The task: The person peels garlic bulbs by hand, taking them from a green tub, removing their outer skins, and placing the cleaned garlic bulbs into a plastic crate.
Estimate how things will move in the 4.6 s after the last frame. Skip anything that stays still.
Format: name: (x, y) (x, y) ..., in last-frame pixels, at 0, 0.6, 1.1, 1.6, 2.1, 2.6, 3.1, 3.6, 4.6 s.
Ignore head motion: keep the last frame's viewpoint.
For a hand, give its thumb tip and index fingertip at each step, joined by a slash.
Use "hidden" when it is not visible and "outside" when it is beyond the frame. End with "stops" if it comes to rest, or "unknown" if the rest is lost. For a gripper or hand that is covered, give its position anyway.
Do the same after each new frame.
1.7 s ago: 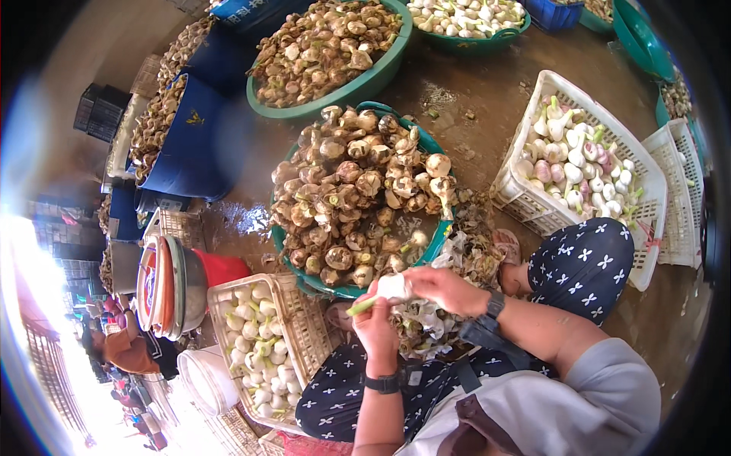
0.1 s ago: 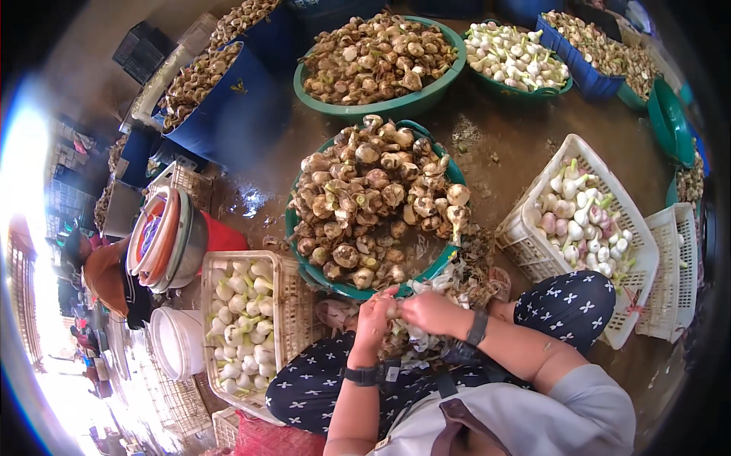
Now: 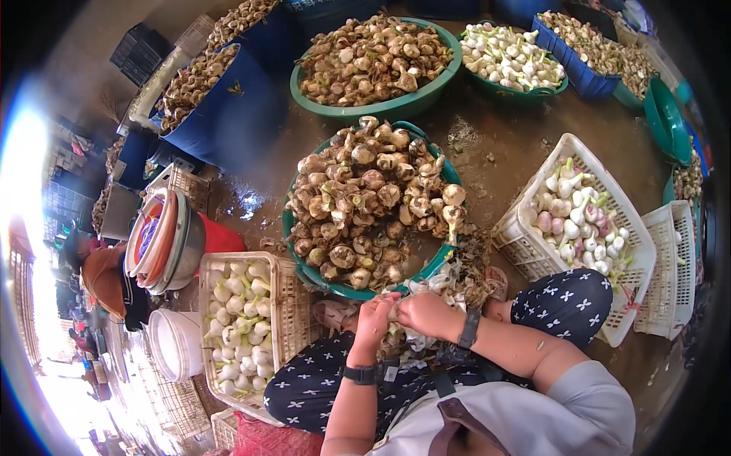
small garlic bulb: (392, 310) (396, 309) (362, 297) (389, 308) (376, 305) hidden hidden hidden hidden
left hand: (389, 296)/(398, 291) (395, 310)/(394, 294) (346, 302)/(356, 296) (392, 309)/(384, 304) (353, 295)/(363, 300) (372, 279)/(376, 278) (383, 274)/(387, 279) (402, 306)/(401, 288) (239, 344)/(252, 319)
right hand: (400, 314)/(409, 316) (403, 292)/(400, 301) (442, 305)/(432, 296) (402, 310)/(401, 304) (415, 296)/(413, 297) (410, 253)/(419, 241) (396, 304)/(404, 307) (405, 287)/(404, 286) (400, 258)/(400, 249)

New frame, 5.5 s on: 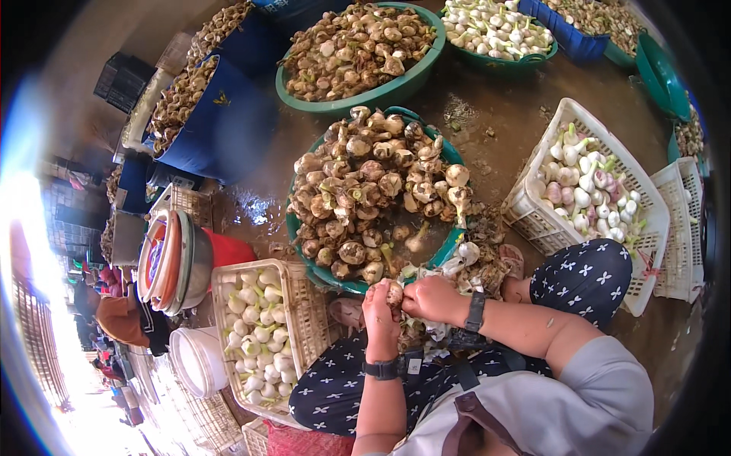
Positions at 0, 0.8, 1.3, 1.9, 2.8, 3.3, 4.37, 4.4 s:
garlic bulb: (394, 294) (415, 292) (372, 291) (366, 301) hidden hidden hidden hidden
garlic bulb: hidden hidden hidden hidden (388, 279) (393, 295) (360, 302) (353, 305)
left hand: (383, 279)/(388, 280) (415, 305)/(421, 280) (360, 291)/(375, 284) (346, 295)/(361, 300) (377, 267)/(391, 268) (393, 292)/(392, 276) (348, 306)/(364, 299) (332, 313)/(347, 304)
right hand: (405, 301)/(413, 298) (416, 270)/(414, 279) (483, 256)/(482, 269) (425, 305)/(440, 297) (404, 290)/(412, 287) (405, 281)/(409, 286) (454, 268)/(444, 271) (454, 284)/(451, 281)

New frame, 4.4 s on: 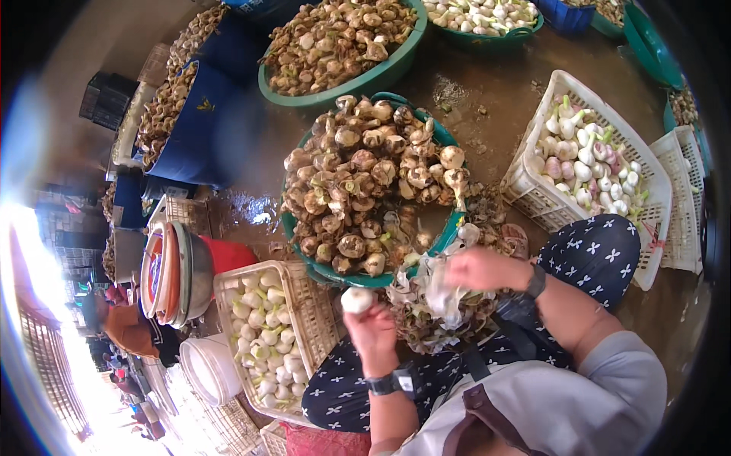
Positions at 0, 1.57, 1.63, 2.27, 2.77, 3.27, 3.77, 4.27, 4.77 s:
garlic bulb: hidden hidden hidden (416, 240) (381, 282) (393, 294) (375, 287) (253, 355) hidden
left hand: (337, 311)/(351, 300) (412, 295)/(398, 268) (407, 293)/(396, 273) (261, 373)/(264, 350) (362, 266)/(376, 265) (388, 279)/(391, 269) (372, 292)/(367, 281) (255, 377)/(267, 354) (386, 266)/(382, 254)
right hand: (458, 271)/(455, 269) (407, 267)/(405, 274) (409, 267)/(402, 274) (423, 237)/(430, 235) (391, 266)/(388, 256) (406, 282)/(409, 282) (414, 280)/(407, 283) (413, 236)/(409, 223) (405, 266)/(396, 241)

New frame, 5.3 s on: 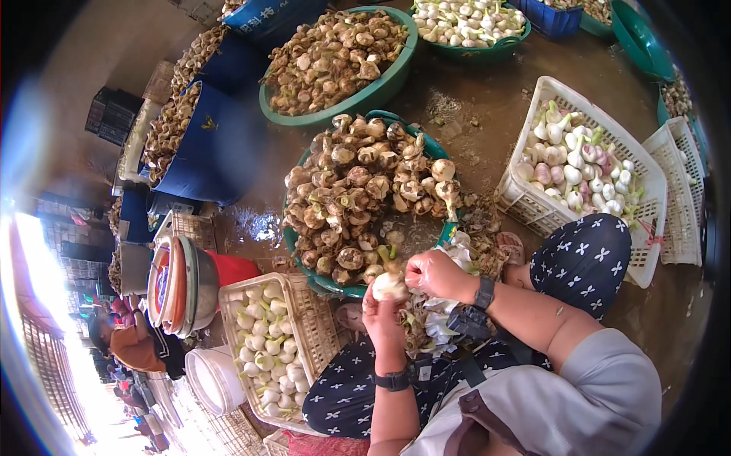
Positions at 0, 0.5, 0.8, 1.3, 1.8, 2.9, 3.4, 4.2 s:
large garlic bulb: (389, 287) (385, 292) (391, 293) (417, 306) (400, 299) (405, 303) (415, 304) (411, 290)
left hand: (390, 293)/(375, 278) (387, 295)/(374, 279) (393, 294)/(381, 279) (405, 294)/(419, 293) (409, 293)/(390, 289) (390, 291)/(408, 292) (404, 296)/(414, 289) (415, 306)/(382, 283)
right hand: (409, 276)/(417, 277) (402, 285)/(407, 286) (408, 288)/(415, 283) (445, 286)/(445, 279) (423, 296)/(424, 292) (427, 308)/(424, 299) (429, 272)/(424, 271) (417, 276)/(408, 272)

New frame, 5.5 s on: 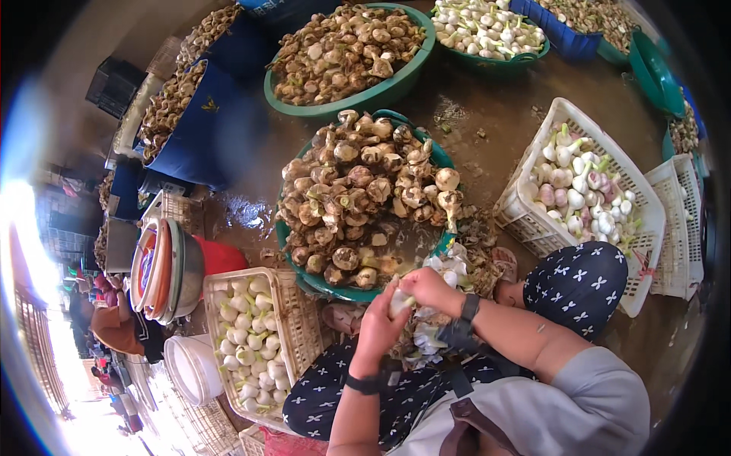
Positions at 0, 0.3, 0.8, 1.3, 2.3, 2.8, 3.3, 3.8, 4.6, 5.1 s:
garlic bulb: (400, 301) (374, 293) (362, 303) (350, 313) hidden hidden hidden hidden hidden hidden
large garlic bulb with green stem: hidden hidden hidden hidden (372, 308) (397, 310) (351, 302) (365, 303) (384, 321) (345, 312)
left hand: (403, 300)/(396, 277) (365, 297)/(366, 286) (347, 304)/(354, 303) (338, 307)/(348, 308) (361, 296)/(371, 290) (396, 319)/(388, 287) (327, 309)/(346, 299) (327, 320)/(348, 308) (384, 327)/(375, 301) (328, 318)/(344, 307)
right hand: (399, 281)/(399, 290) (410, 278)/(402, 287) (389, 304)/(382, 299) (411, 309)/(410, 313) (391, 309)/(400, 302) (397, 291)/(400, 294) (439, 319)/(433, 319) (374, 328)/(360, 284) (389, 300)/(391, 303) (448, 288)/(433, 290)

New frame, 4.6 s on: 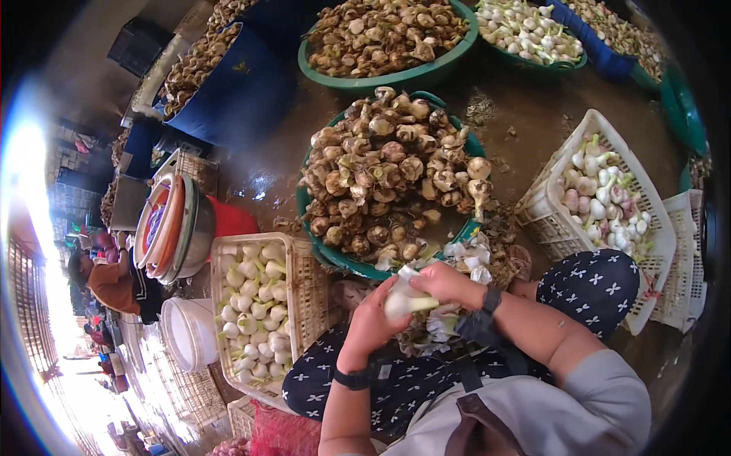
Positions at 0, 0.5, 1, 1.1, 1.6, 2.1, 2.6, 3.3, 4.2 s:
large garlic bulb with green stem: (402, 302) (362, 288) (315, 315) (306, 320) (262, 343) stops
garlic bulb with green stem: hidden hidden hidden hidden (404, 281) (412, 287) (365, 286) (664, 227) hidden
left hand: (403, 307)/(397, 280) (344, 292)/(361, 283) (261, 327)/(276, 314) (304, 298)/(318, 294) (394, 263)/(400, 265) (415, 293)/(418, 266) (343, 283)/(365, 280) (370, 266)/(384, 263) (391, 271)/(405, 268)
right hand: (411, 281)/(411, 284) (477, 273)/(460, 273) (424, 215)/(420, 206) (421, 216)/(416, 205) (415, 290)/(424, 287) (419, 272)/(422, 280) (474, 271)/(465, 279) (441, 234)/(440, 232) (414, 278)/(414, 278)

